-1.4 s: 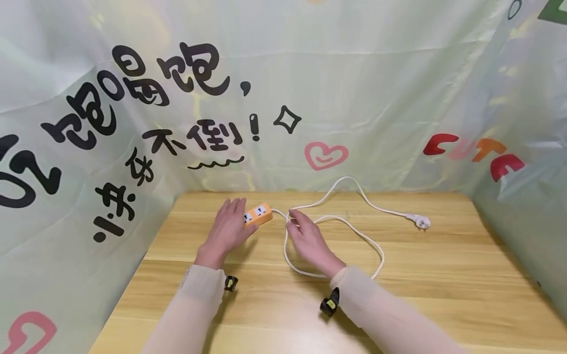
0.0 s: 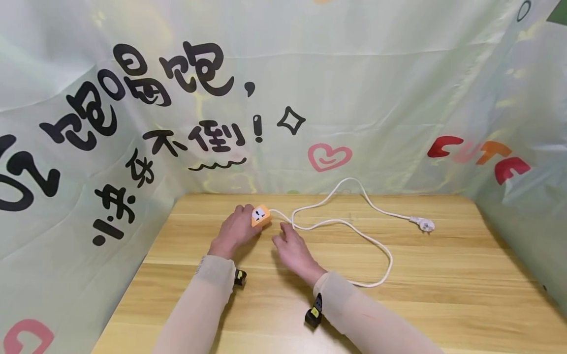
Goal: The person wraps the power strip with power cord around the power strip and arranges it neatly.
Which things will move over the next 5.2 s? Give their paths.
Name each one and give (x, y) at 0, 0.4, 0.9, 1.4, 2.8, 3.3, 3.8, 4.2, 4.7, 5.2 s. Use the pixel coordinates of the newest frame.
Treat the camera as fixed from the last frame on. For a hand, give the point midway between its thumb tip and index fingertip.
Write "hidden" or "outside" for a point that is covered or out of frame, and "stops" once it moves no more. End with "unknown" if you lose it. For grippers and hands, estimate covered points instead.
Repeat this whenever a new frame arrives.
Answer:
orange power strip with white cord: (253, 220) (253, 219) (266, 225) (272, 229) (299, 260) (314, 288) (305, 267) (294, 236) (291, 229) (285, 230)
left hand: (261, 219) (263, 218) (279, 222) (288, 224) (313, 259) (330, 289) (319, 267) (306, 240) (299, 228) (293, 228)
right hand: (282, 229) (293, 224) (310, 216) (338, 213) (345, 230) (335, 245) (318, 247) (310, 243) (317, 236) (318, 244)

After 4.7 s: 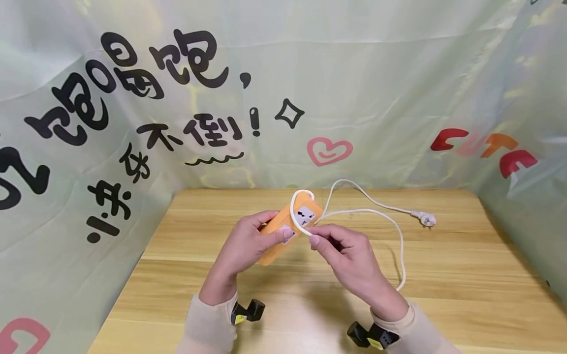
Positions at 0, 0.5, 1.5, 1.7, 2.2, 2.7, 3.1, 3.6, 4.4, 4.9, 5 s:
orange power strip with white cord: (287, 229) (281, 231) (292, 272) (294, 275) (295, 285) (293, 280) (287, 254) (280, 232) (274, 231) stops
left hand: (296, 227) (290, 228) (300, 275) (303, 279) (301, 290) (298, 289) (296, 260) (288, 233) (282, 227) (279, 231) (277, 230)
right hand: (314, 237) (315, 245) (332, 255) (336, 256) (332, 263) (320, 260) (312, 246) (308, 240) (309, 246) (319, 248) (318, 249)

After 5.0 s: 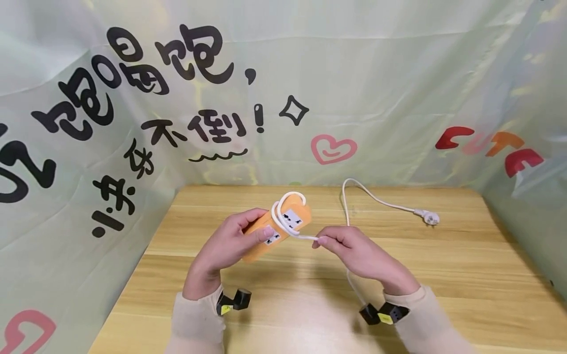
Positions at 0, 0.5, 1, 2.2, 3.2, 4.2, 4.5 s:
orange power strip with white cord: (276, 229) (285, 242) (292, 266) (285, 237) (280, 227) (279, 227) (282, 231)
left hand: (281, 227) (291, 240) (300, 268) (294, 244) (285, 223) (285, 224) (286, 230)
right hand: (322, 246) (332, 243) (331, 242) (311, 237) (315, 241) (321, 238) (324, 234)

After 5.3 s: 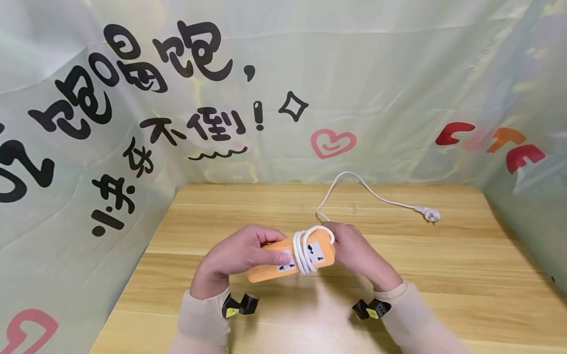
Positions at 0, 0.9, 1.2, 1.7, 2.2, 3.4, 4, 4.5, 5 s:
orange power strip with white cord: (291, 258) (294, 272) (288, 258) (279, 237) (276, 225) (275, 222) (281, 237) (293, 270) (298, 271)
left hand: (296, 261) (297, 275) (294, 261) (282, 241) (279, 224) (282, 226) (284, 241) (296, 277) (301, 280)
right hand: (324, 240) (322, 242) (316, 240) (306, 244) (304, 253) (320, 239) (321, 239) (320, 253) (324, 248)

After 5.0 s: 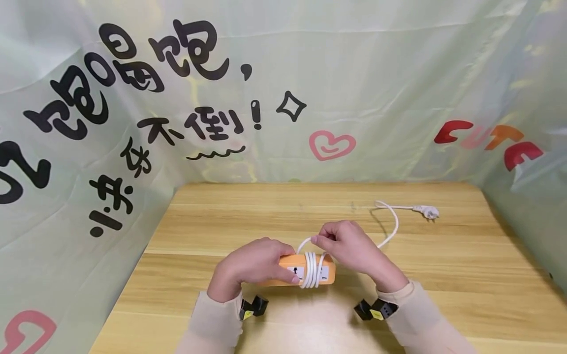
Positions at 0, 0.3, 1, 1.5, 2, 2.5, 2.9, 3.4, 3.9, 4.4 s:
orange power strip with white cord: (296, 270) (293, 267) (285, 241) (280, 227) (277, 219) (274, 216) (274, 217) (276, 221) (289, 253) (298, 277)
left hand: (300, 279) (297, 272) (293, 250) (286, 229) (281, 222) (277, 216) (279, 218) (283, 225) (293, 258) (301, 284)
right hand: (323, 247) (317, 247) (305, 251) (305, 249) (306, 245) (307, 243) (312, 239) (313, 238) (314, 246) (323, 242)

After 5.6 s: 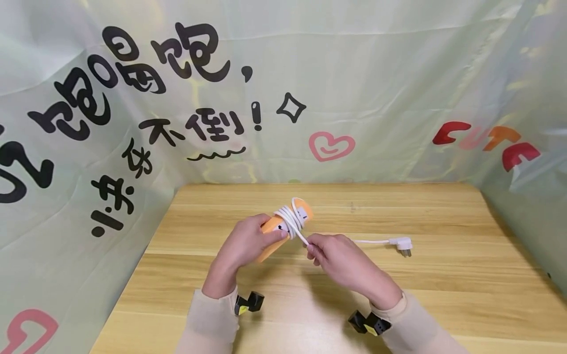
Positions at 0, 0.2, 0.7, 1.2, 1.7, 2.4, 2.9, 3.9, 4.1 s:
orange power strip with white cord: (282, 229) (282, 228) (283, 221) (281, 215) (280, 211) (287, 226) (298, 255) (293, 263) (289, 248)
left hand: (287, 234) (286, 230) (288, 225) (282, 220) (281, 213) (284, 231) (296, 255) (294, 264) (293, 249)

